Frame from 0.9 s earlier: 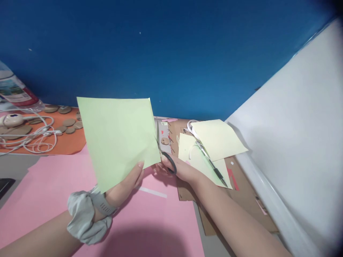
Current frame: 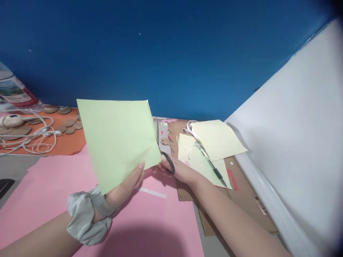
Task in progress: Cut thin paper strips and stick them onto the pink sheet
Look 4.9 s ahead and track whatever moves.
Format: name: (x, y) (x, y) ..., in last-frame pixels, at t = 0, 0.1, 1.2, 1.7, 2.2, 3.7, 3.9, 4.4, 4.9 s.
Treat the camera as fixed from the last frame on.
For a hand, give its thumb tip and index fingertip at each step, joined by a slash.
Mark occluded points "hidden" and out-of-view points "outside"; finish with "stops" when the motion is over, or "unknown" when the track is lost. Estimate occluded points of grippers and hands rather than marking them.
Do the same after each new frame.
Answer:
right hand: (157, 156)/(160, 167) (157, 156)/(159, 167) (158, 155)/(162, 166) (153, 154)/(161, 165) (160, 155)/(159, 168) (156, 155)/(156, 163) (156, 155)/(157, 164) (154, 154)/(154, 161) (153, 156)/(157, 163)

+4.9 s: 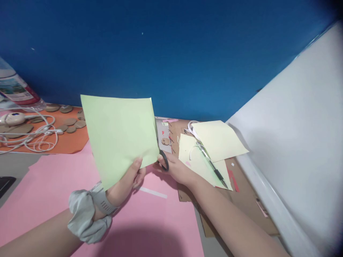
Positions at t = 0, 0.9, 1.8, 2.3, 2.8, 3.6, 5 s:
light green paper sheet: (121, 137) (117, 136) (137, 135) (139, 132) (140, 132) (138, 133) (140, 139)
black-handled scissors: (160, 150) (178, 135) (183, 135) (184, 135) (185, 134) (180, 136) (181, 138)
left hand: (145, 157)/(135, 186) (142, 154)/(133, 181) (149, 159)/(138, 181) (142, 152)/(133, 178) (144, 155)/(135, 180) (141, 154)/(141, 160) (152, 164)/(144, 188)
right hand: (154, 155)/(158, 162) (173, 136)/(163, 141) (165, 143)/(165, 143) (166, 142)/(166, 145) (167, 140)/(166, 142) (162, 146)/(164, 147) (164, 144)/(165, 146)

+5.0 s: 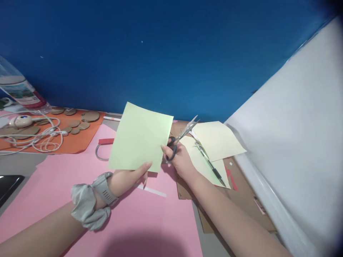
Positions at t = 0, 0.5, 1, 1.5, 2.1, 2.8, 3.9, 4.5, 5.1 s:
light green paper sheet: (141, 139) (77, 135) (90, 135) (93, 134) (91, 135) (91, 135) (88, 134) stops
black-handled scissors: (180, 138) (157, 152) (149, 161) stops
left hand: (152, 163)/(144, 186) (129, 146)/(133, 167) (137, 153)/(139, 173) (141, 155)/(142, 168) (140, 154)/(140, 172) (140, 154)/(140, 169) (141, 152)/(140, 172) stops
right hand: (163, 144)/(164, 145) (149, 161)/(145, 160) (146, 169)/(145, 178) (148, 167)/(139, 174) (148, 166)/(140, 177) stops

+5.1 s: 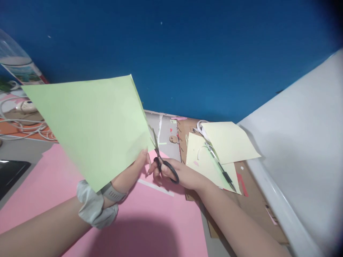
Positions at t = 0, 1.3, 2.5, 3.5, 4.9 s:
light green paper sheet: (95, 126) (97, 129) (100, 131) stops
left hand: (149, 149)/(149, 168) (147, 147)/(146, 165) (144, 145)/(144, 165) (143, 145)/(144, 166) (142, 143)/(144, 165)
right hand: (158, 164)/(148, 174) (155, 165)/(157, 177) (153, 164)/(161, 176) stops

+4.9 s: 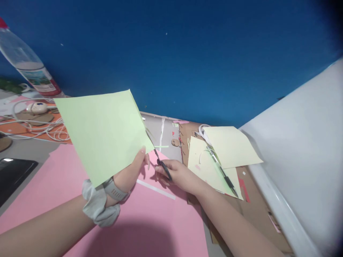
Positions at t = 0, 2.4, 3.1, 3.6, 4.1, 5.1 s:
light green paper sheet: (106, 133) (110, 125) (116, 127) (120, 127) (118, 128) (114, 128)
black-handled scissors: (158, 157) (170, 153) (165, 157) (163, 157) stops
left hand: (146, 146)/(146, 167) (142, 146)/(135, 141) unknown
right hand: (155, 166)/(163, 178) (166, 158)/(158, 165) (163, 163)/(154, 176) (158, 164)/(157, 174) (157, 165)/(159, 174) (156, 167)/(157, 175)

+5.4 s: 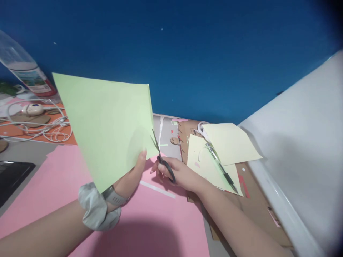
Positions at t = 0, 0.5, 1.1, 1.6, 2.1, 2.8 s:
light green paper sheet: (110, 128) (113, 130) (112, 131) (109, 130) (104, 128) (96, 126)
left hand: (150, 152)/(144, 139) (150, 151)/(147, 162) (151, 149)/(147, 169) (152, 147)/(146, 167) unknown

